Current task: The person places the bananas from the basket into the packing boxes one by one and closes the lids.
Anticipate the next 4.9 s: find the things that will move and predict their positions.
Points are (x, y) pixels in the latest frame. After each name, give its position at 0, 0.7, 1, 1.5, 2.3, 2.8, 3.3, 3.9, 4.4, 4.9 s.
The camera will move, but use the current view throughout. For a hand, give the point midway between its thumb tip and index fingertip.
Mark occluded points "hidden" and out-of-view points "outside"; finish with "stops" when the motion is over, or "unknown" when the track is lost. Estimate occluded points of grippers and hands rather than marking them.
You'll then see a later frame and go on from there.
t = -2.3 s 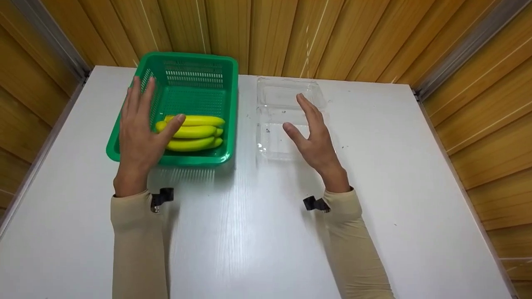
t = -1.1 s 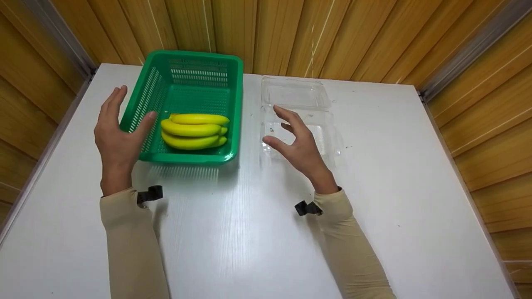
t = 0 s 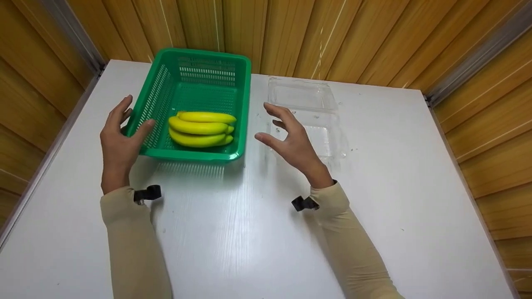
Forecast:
left hand: (145, 109) (144, 114) (143, 115) (145, 116) (150, 120) (153, 124) stops
right hand: (265, 122) (265, 120) (263, 120) (253, 118) (242, 116) (239, 116) (236, 118) (230, 116) (219, 114) (209, 117)

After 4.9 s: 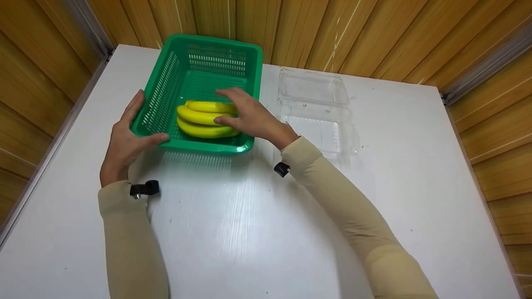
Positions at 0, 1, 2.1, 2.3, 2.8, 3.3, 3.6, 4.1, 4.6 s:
bunch of yellow bananas: (209, 120) (209, 120) (209, 119) (209, 118) (209, 119) (208, 119) (208, 118) (205, 115) (202, 108)
right hand: (219, 107) (209, 107) (211, 118) (211, 118) (211, 118) (211, 117) (211, 116) (210, 112) (209, 106)

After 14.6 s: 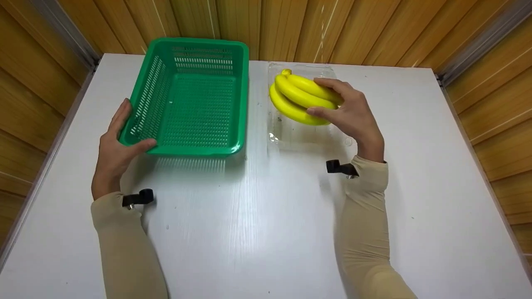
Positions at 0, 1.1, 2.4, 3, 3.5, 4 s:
bunch of yellow bananas: (304, 99) (311, 105) (308, 112) (307, 115) (306, 118) (305, 121)
right hand: (316, 98) (322, 104) (319, 110) (318, 112) (315, 116) (314, 119)

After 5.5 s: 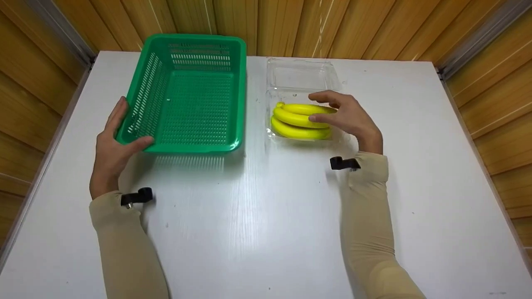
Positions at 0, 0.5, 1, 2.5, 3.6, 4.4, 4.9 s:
left hand: (142, 118) (143, 119) (143, 119) (142, 119) (142, 118) (135, 110) (139, 96)
right hand: (313, 110) (325, 98) (339, 95) (345, 103) stops

